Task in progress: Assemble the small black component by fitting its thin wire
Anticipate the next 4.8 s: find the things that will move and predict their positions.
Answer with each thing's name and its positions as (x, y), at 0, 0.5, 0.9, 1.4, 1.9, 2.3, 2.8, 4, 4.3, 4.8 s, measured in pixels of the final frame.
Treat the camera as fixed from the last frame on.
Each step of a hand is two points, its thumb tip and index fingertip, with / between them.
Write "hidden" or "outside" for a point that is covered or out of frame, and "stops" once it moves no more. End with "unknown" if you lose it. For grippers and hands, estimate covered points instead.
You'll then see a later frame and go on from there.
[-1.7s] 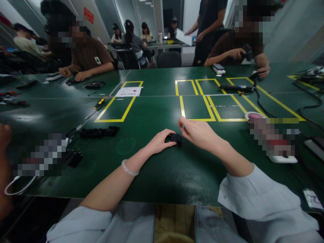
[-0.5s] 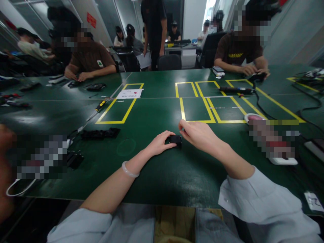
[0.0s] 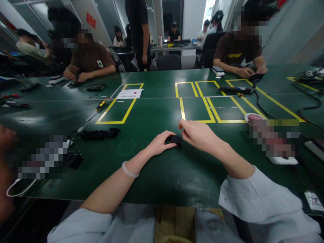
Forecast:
right hand: (183, 131)/(181, 130) (183, 131)/(181, 127) (183, 132)/(181, 129) (182, 131)/(181, 128) (182, 129)/(182, 128) (184, 125)/(184, 124) (184, 127)/(183, 125) (181, 131)/(183, 131) stops

